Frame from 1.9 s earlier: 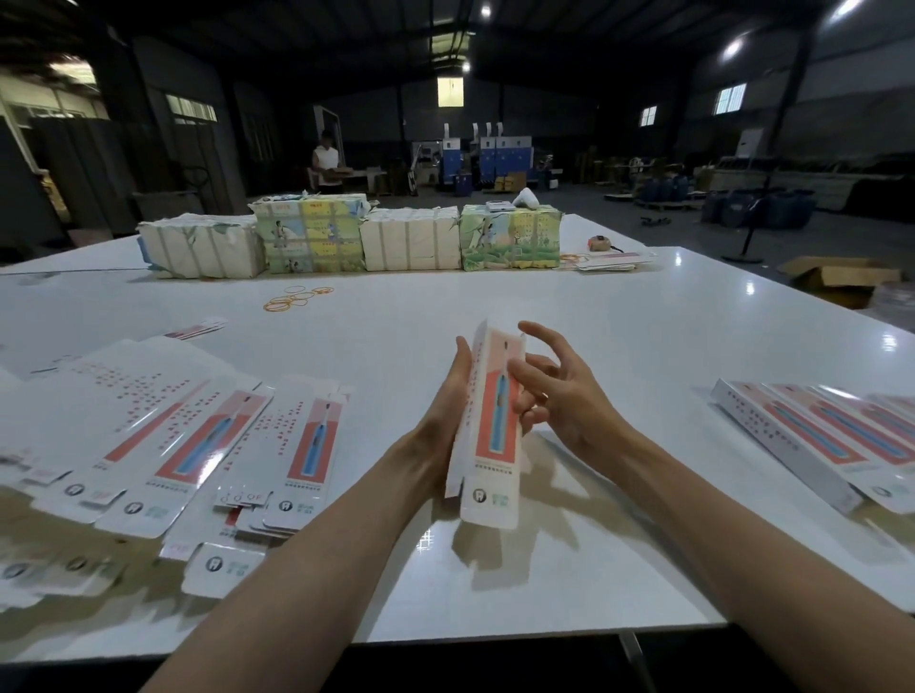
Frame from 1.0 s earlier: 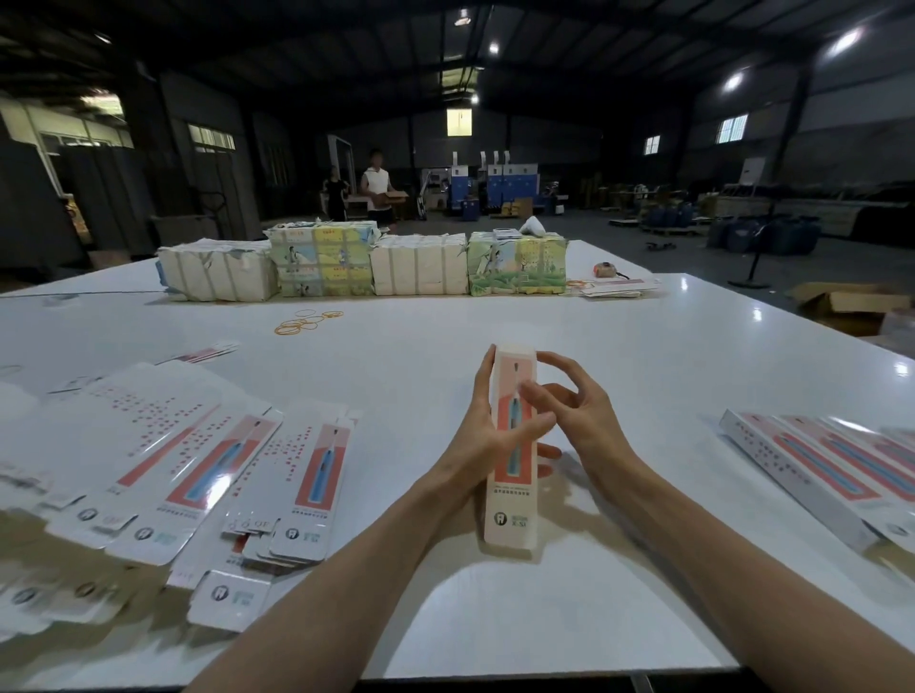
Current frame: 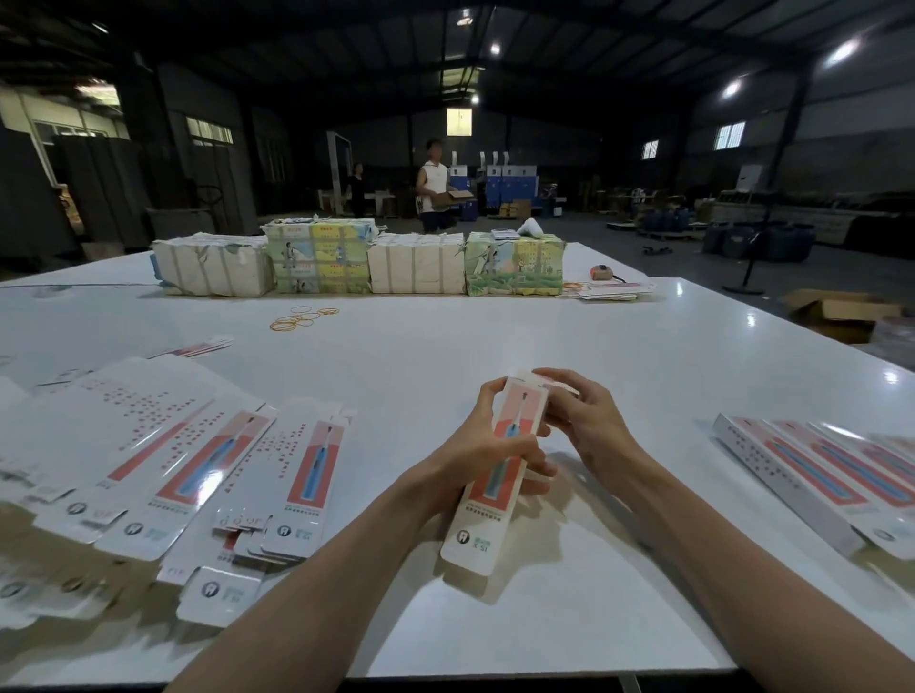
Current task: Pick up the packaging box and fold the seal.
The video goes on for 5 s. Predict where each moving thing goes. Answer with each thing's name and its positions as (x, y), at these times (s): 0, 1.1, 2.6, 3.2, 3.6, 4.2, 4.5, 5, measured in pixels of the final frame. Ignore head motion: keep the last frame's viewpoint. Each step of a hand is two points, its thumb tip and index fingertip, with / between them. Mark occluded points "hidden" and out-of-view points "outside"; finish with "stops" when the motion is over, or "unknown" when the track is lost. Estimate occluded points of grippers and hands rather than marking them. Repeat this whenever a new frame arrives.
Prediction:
white and pink toothbrush box: (499, 469) (500, 474) (497, 431) (735, 455) (815, 486) stops
left hand: (548, 451)/(524, 387) (553, 465)/(527, 373) (481, 372)/(478, 373) (530, 434)/(551, 428) (531, 439)/(552, 433) (442, 412)/(448, 410) (347, 454)/(286, 412) (318, 441)/(287, 419)
right hand: (545, 384)/(533, 378) (546, 388)/(534, 386) (479, 441)/(487, 408) (740, 475)/(734, 437) (700, 436)/(695, 395) (551, 413)/(535, 407) (542, 417)/(526, 415) (539, 422)/(522, 422)

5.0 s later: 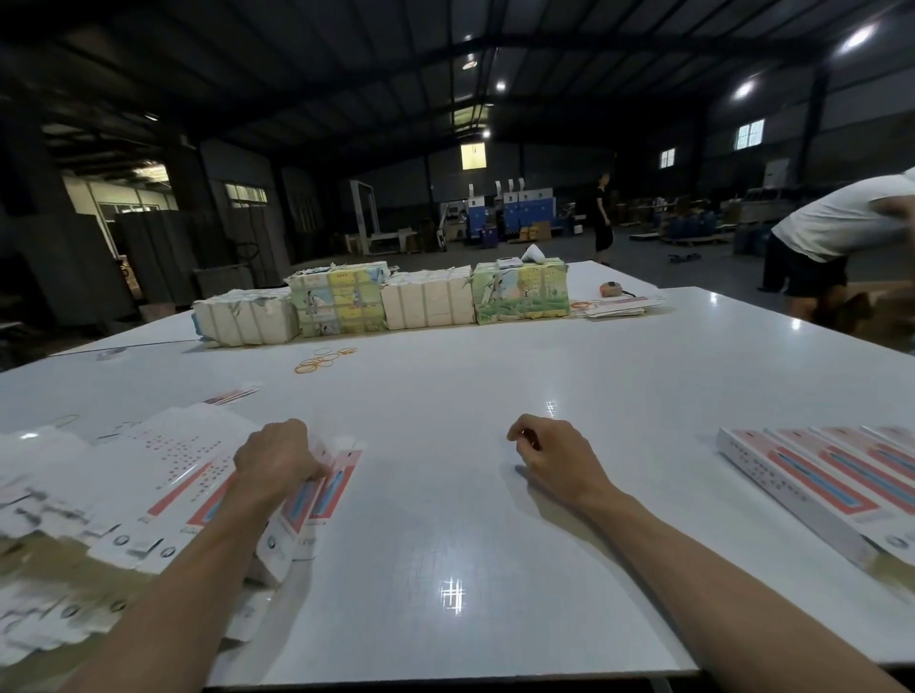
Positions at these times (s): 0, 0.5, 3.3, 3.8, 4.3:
white and pink toothbrush box: (290, 506) (346, 449) (471, 472) (476, 485) (475, 490)
left hand: (327, 473)/(299, 454) (373, 407)/(372, 418) unknown
right hand: (529, 442)/(513, 443) (518, 441)/(502, 442) (497, 405)/(495, 388) (530, 397)/(514, 394) (528, 388)/(511, 397)

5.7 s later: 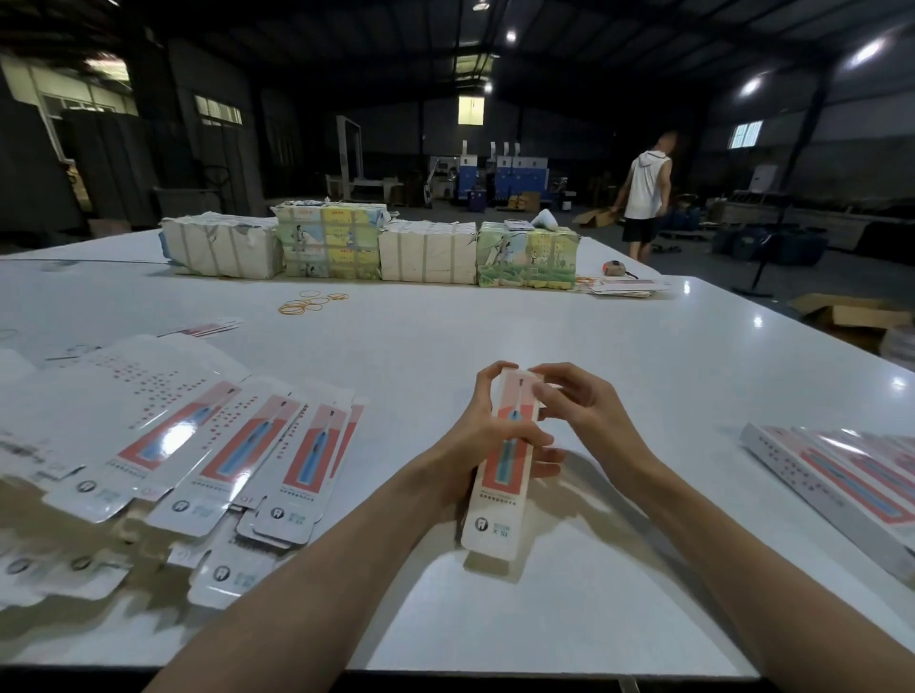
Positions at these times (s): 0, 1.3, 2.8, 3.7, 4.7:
white and pink toothbrush box: (505, 459) (805, 471) (836, 483) stops
white and pink toothbrush box: (230, 450) (230, 450) (246, 432) (518, 457) (521, 456)
left hand: (553, 440)/(519, 369) (555, 435)/(571, 424) (293, 411)/(259, 391) (540, 387)/(553, 420) (522, 375)/(565, 418)
right hand: (539, 381)/(532, 379) (805, 481)/(804, 441) (574, 425)/(556, 429) (547, 392)/(541, 368) (560, 373)/(556, 378)

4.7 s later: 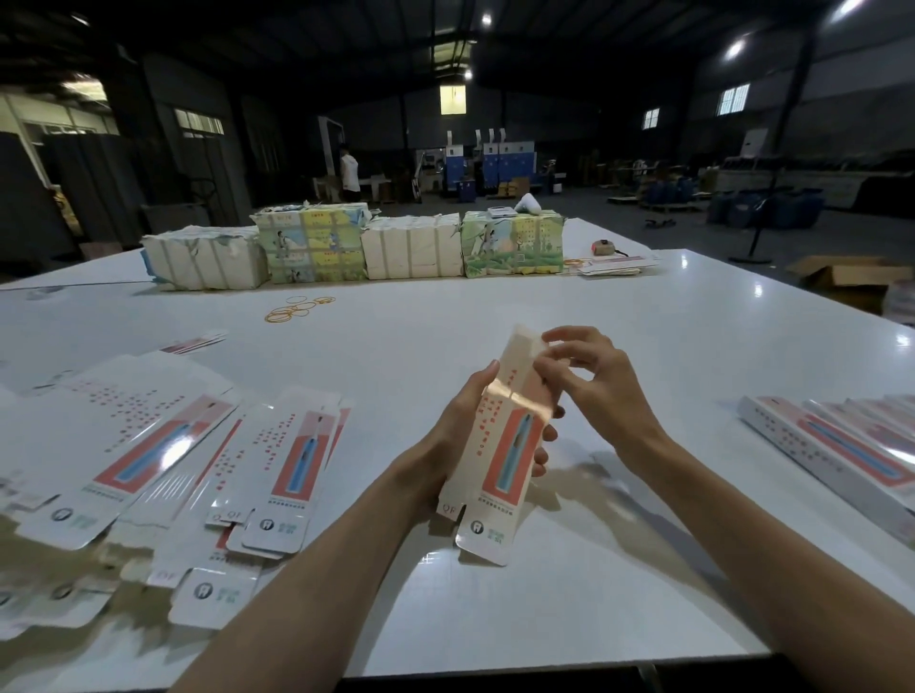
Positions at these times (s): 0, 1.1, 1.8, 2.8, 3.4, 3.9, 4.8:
white and pink toothbrush box: (502, 449) (498, 425) (497, 438) (497, 450) (504, 458) (490, 449) (526, 417)
left hand: (501, 366)/(549, 405) (476, 350)/(509, 359) (541, 404)/(493, 341) (547, 427)/(517, 359) (557, 442)/(526, 347) (541, 429)/(511, 357) (499, 353)/(510, 354)
right hand: (540, 360)/(537, 366) (509, 356)/(518, 328) (504, 374)/(512, 344) (544, 355)/(527, 359) (548, 360)/(537, 359) (530, 362)/(523, 359) (499, 410)/(507, 368)

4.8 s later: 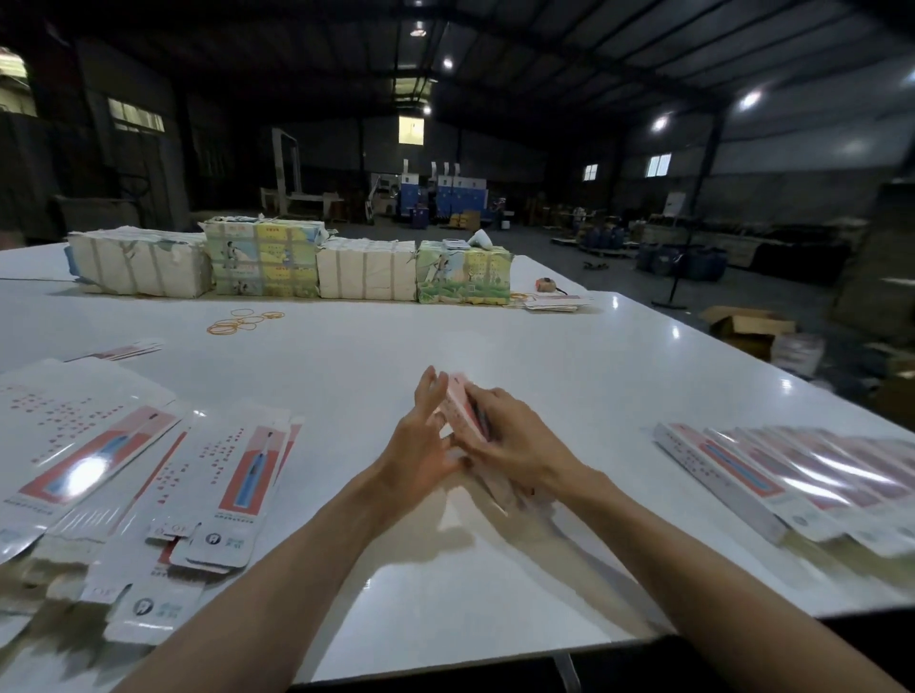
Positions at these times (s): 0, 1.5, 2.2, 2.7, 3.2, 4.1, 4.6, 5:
white and pink toothbrush box: (476, 434) (725, 472) stops
white and pink toothbrush box: (236, 481) (236, 481) (253, 455) (462, 429) (462, 450) (449, 439) (452, 442) (449, 462)
left hand: (454, 375)/(462, 378) (347, 438)/(329, 415) (260, 436)/(228, 413) (470, 387)/(475, 407) (452, 387)/(487, 418) (438, 375)/(478, 407) (465, 380)/(455, 356) (491, 442)/(460, 381)
right hand: (450, 428)/(459, 390) (503, 415)/(492, 411) (499, 415)/(487, 413) (488, 386)/(488, 359) (482, 388)/(478, 383) (470, 397)/(480, 363) (475, 388)/(480, 348) (473, 403)/(466, 390)

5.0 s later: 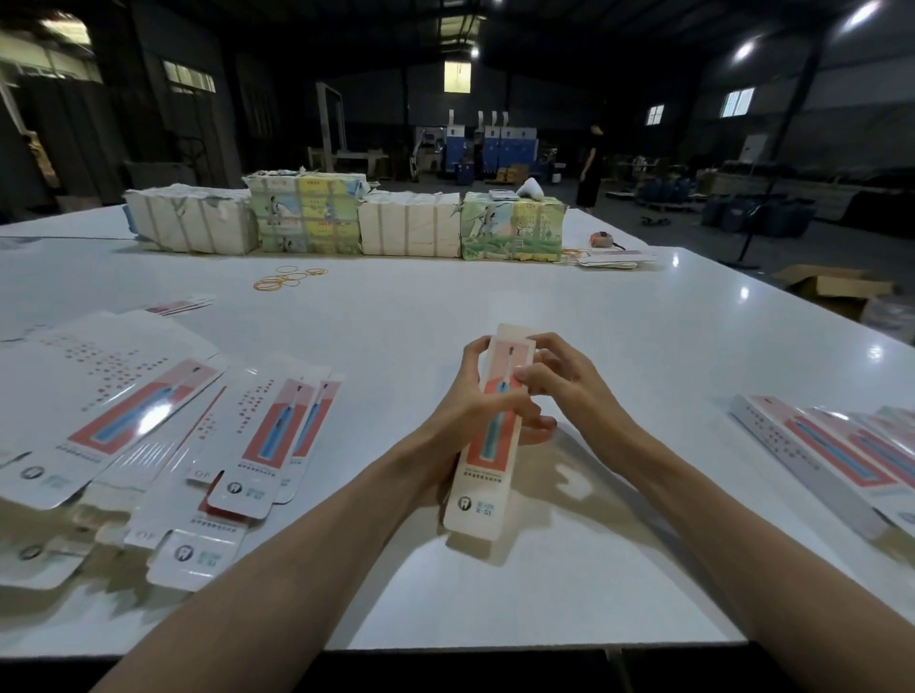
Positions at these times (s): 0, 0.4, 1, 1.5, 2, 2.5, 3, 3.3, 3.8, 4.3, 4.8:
white and pink toothbrush box: (492, 430) (498, 438) (495, 446) (500, 449) (489, 438) (495, 434) (537, 398) (717, 426) (831, 446) stops
left hand: (539, 408)/(506, 341) (550, 418)/(520, 343) (547, 427)/(522, 351) (551, 433)/(525, 341) (538, 418)/(506, 339) (536, 387)/(498, 335) (505, 340)/(510, 347) (538, 391)/(553, 388) (547, 409)/(552, 406) (495, 380)/(494, 374) (175, 388)/(137, 360)
right hand: (520, 365)/(512, 351) (545, 349)/(538, 340) (544, 342)/(536, 352) (545, 356)/(542, 357) (528, 353)/(529, 347) (523, 356)/(520, 336) (522, 408)/(527, 376) (700, 432)/(697, 396) (687, 390)/(674, 385) (524, 379)/(547, 411) (529, 385)/(554, 413)

